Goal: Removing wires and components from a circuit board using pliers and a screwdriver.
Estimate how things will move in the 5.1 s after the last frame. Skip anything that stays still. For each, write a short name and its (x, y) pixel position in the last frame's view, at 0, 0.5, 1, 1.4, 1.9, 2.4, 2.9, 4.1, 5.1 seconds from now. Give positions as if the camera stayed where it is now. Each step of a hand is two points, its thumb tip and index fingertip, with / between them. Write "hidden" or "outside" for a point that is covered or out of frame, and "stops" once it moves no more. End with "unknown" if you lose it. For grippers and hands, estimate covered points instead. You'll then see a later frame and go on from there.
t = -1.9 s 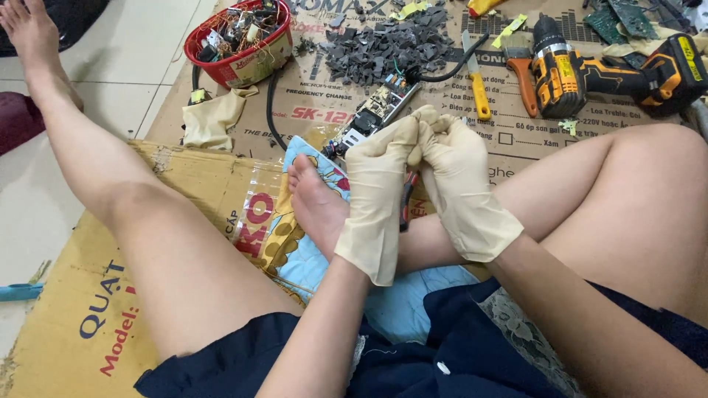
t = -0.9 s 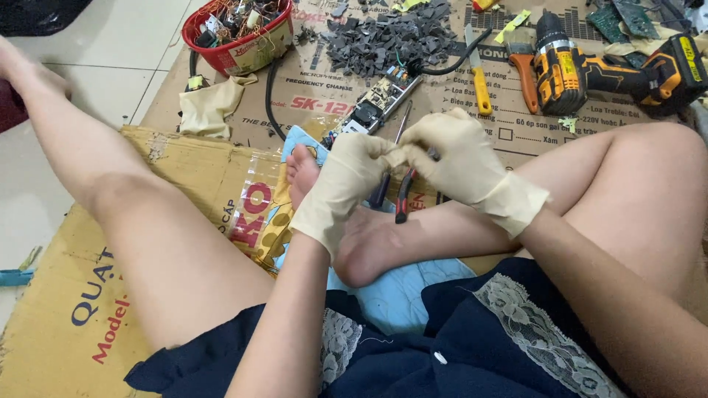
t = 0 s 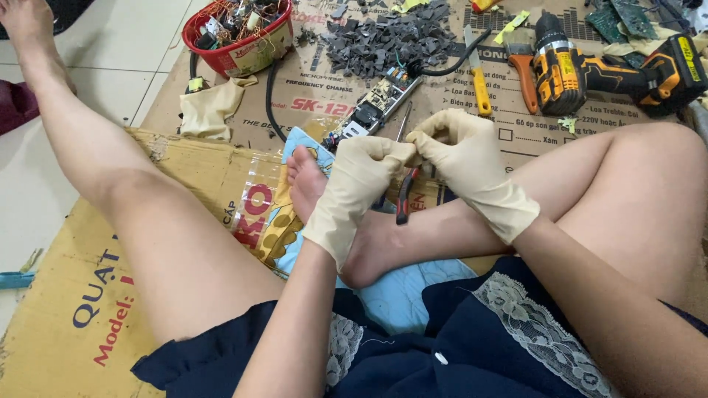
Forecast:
small copper-wound coil component: (412, 147) (399, 161) hidden hidden hidden hidden hidden (391, 104) hidden
left hand: (399, 156)/(406, 160) (405, 170)/(399, 180) (410, 157)/(406, 162) (406, 154)/(405, 157) (371, 149)/(364, 150) (372, 151)/(371, 147) (289, 133)/(293, 134) (401, 117)/(387, 96) (362, 114)/(362, 106)
right hand: (414, 135)/(418, 138) (404, 164)/(409, 157) (410, 140)/(420, 123) (464, 97)/(436, 105) (451, 107)/(440, 74) (464, 88)/(438, 91) (568, 78)/(557, 75) (397, 115)/(395, 101) (475, 71)/(465, 69)

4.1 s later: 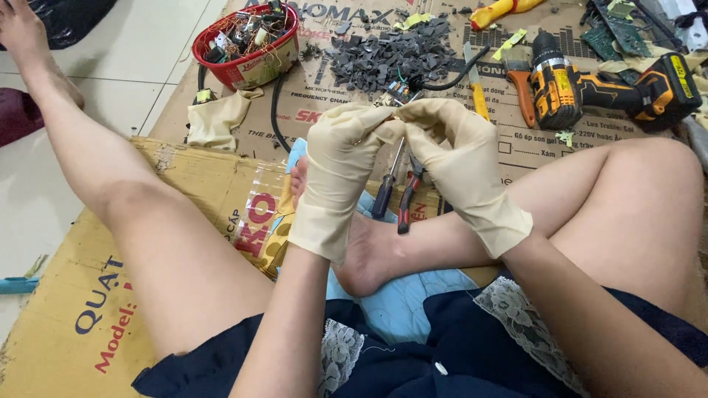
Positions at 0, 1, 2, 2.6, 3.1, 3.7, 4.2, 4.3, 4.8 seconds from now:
left hand: (404, 127)/(391, 108) (367, 124)/(367, 117) (243, 143)/(237, 139) (319, 145)/(321, 144) (398, 166)/(391, 160) (374, 186)/(363, 175) (349, 89)/(367, 79) (361, 112)/(369, 78) (396, 132)/(406, 131)
right hand: (400, 126)/(398, 112) (474, 85)/(465, 83) (647, 106)/(651, 103) (422, 137)/(409, 129) (399, 138)/(396, 134) (432, 112)/(431, 105) (400, 166)/(394, 162) (408, 162)/(403, 159) (391, 187)/(389, 173)

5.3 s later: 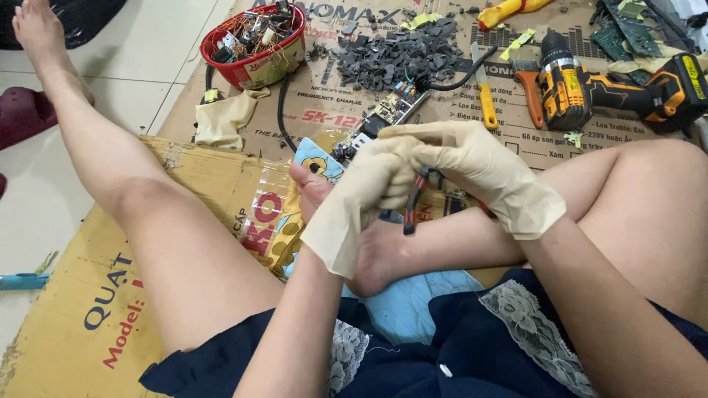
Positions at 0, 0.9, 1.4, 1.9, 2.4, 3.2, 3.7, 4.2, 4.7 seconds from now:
thin copper wire: hidden hidden hidden hidden hidden hidden (398, 171) (423, 157) hidden
left hand: (409, 168)/(422, 157) (418, 174)/(414, 191) (369, 172)/(378, 173) (411, 140)/(416, 137) (403, 190)/(402, 186) (420, 182)/(403, 166) (362, 88)/(397, 151) (347, 110)/(340, 99) (421, 161)/(417, 178)
right hand: (407, 155)/(398, 132) (446, 104)/(422, 117) (456, 102)/(454, 115) (449, 133)/(438, 138) (425, 179)/(410, 184) (395, 156)/(414, 159) (396, 166)/(407, 165) (423, 151)/(428, 148) (500, 89)/(482, 112)

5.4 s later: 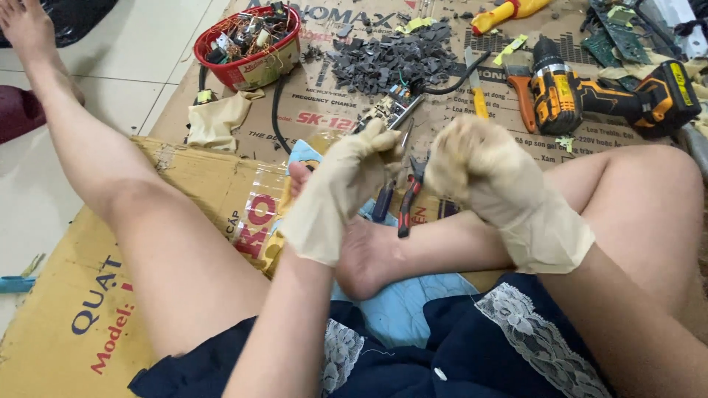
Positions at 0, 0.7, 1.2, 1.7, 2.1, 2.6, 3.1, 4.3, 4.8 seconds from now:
small copper-wound coil component: hidden hidden hidden hidden hidden hidden hidden (437, 151) (449, 171)
thin copper wire: hidden hidden hidden (435, 176) (431, 153) (424, 179) (426, 119) (443, 152) (451, 191)
left hand: (386, 130)/(384, 125) (437, 146)/(425, 163) (428, 151)/(418, 154) (412, 128)/(411, 131) (408, 149)/(397, 162) (415, 146)/(408, 146) (416, 101)/(412, 105) (413, 149)/(430, 126) (358, 164)/(367, 165)
right hand: (454, 143)/(440, 150) (416, 211)/(424, 210) (458, 98)/(449, 122) (461, 187)/(454, 194) (455, 125)/(447, 138) (442, 198)/(447, 207) (447, 144)/(441, 177) (448, 167)/(442, 165) (461, 168)/(455, 183)

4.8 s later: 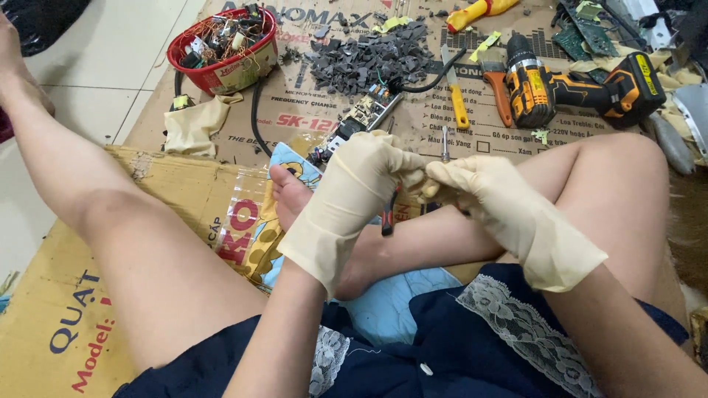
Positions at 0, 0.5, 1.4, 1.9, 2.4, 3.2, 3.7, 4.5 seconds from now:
thin copper wire: (427, 190) (437, 217) (439, 137) (432, 169) (428, 171) (419, 188) (395, 184) hidden
left hand: (335, 167)/(344, 168) (420, 175)/(425, 185) (447, 150)/(434, 138) (433, 186)/(432, 166) (433, 201)/(422, 185) (318, 164)/(362, 190) (224, 177)/(275, 163) (233, 196)/(280, 175)
right hand: (434, 167)/(430, 182) (422, 208)/(421, 186) (436, 142)/(447, 146) (420, 188)/(432, 154) (415, 184)/(424, 174) (413, 197)/(407, 192) (389, 180)/(383, 186) (327, 120)/(323, 123)

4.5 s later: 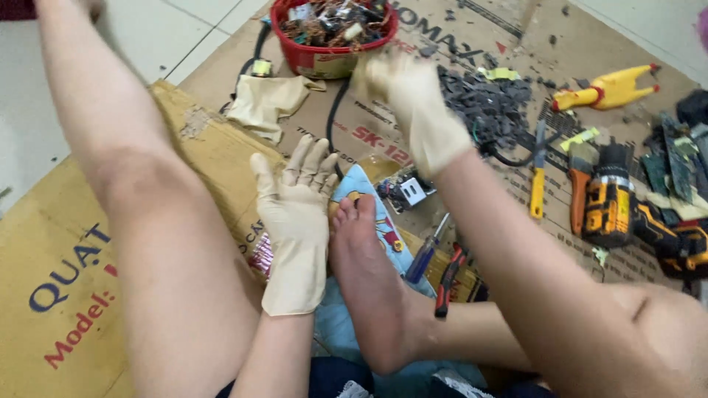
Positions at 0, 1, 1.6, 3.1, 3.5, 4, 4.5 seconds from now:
left hand: (257, 162)/(307, 140) (288, 107)/(287, 92) (367, 179)/(365, 168) (390, 172)/(395, 175) (390, 172)/(395, 172) (393, 170)/(395, 173) (397, 163)/(399, 183)
right hand: (365, 80)/(361, 83) (296, 245)/(299, 257) (402, 171)/(398, 182) (416, 174)/(410, 161) (414, 177)/(410, 162) (416, 176)/(415, 163) (414, 165)/(413, 176)

